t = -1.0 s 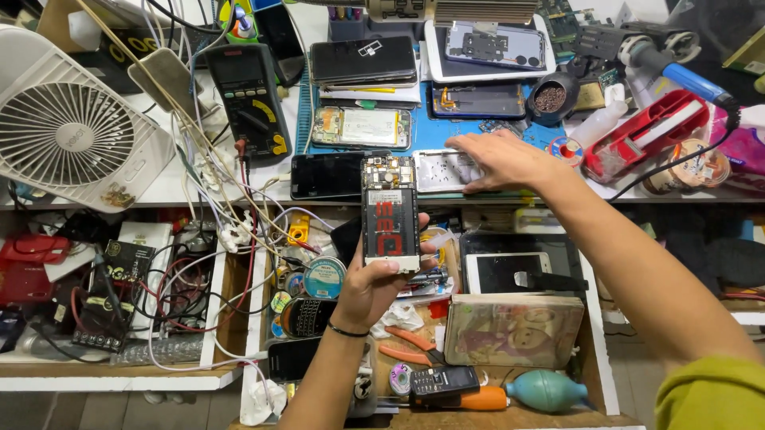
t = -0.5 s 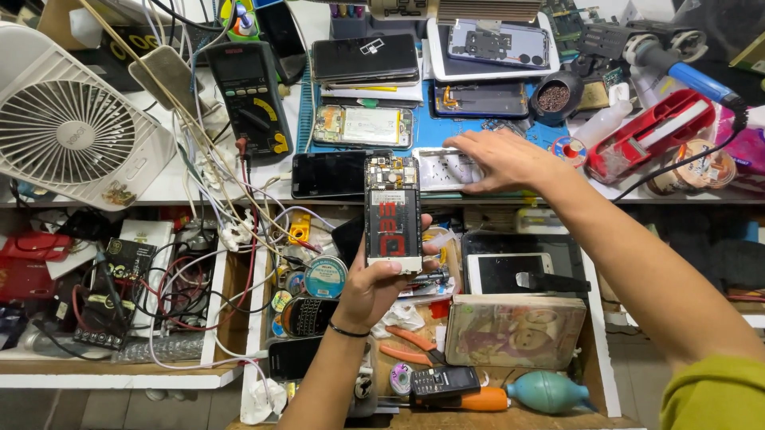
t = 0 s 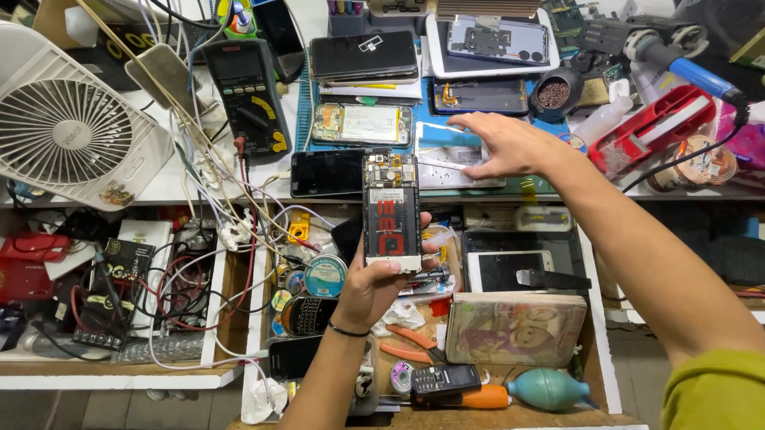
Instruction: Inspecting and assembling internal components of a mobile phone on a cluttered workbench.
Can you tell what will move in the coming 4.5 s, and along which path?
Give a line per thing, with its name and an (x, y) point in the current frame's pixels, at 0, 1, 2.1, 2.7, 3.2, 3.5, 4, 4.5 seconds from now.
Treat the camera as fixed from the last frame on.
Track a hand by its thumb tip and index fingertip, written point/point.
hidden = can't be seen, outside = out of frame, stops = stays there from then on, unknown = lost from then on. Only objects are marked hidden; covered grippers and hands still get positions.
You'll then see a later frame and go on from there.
opened smartphone with black and red battery: (391, 211) (442, 246) (459, 262) (497, 279) (493, 276) (493, 275) (475, 262) (449, 253)
white plastic phone midframe: (454, 146) (450, 252) (462, 257) (499, 275) (494, 272) (495, 272) (475, 257) (451, 249)
left hand: (401, 267)/(393, 207) (406, 256)/(460, 243) (430, 252)/(482, 259) (472, 286)/(512, 280) (476, 296)/(479, 265) (481, 302)/(484, 259) (450, 276)/(487, 254) (411, 255)/(465, 255)
right hand: (466, 173)/(450, 123) (491, 252)/(448, 242) (505, 293)/(440, 248) (488, 271)/(542, 212) (478, 264)/(510, 206) (484, 264)/(513, 202) (504, 231)/(509, 190) (481, 263)/(451, 233)

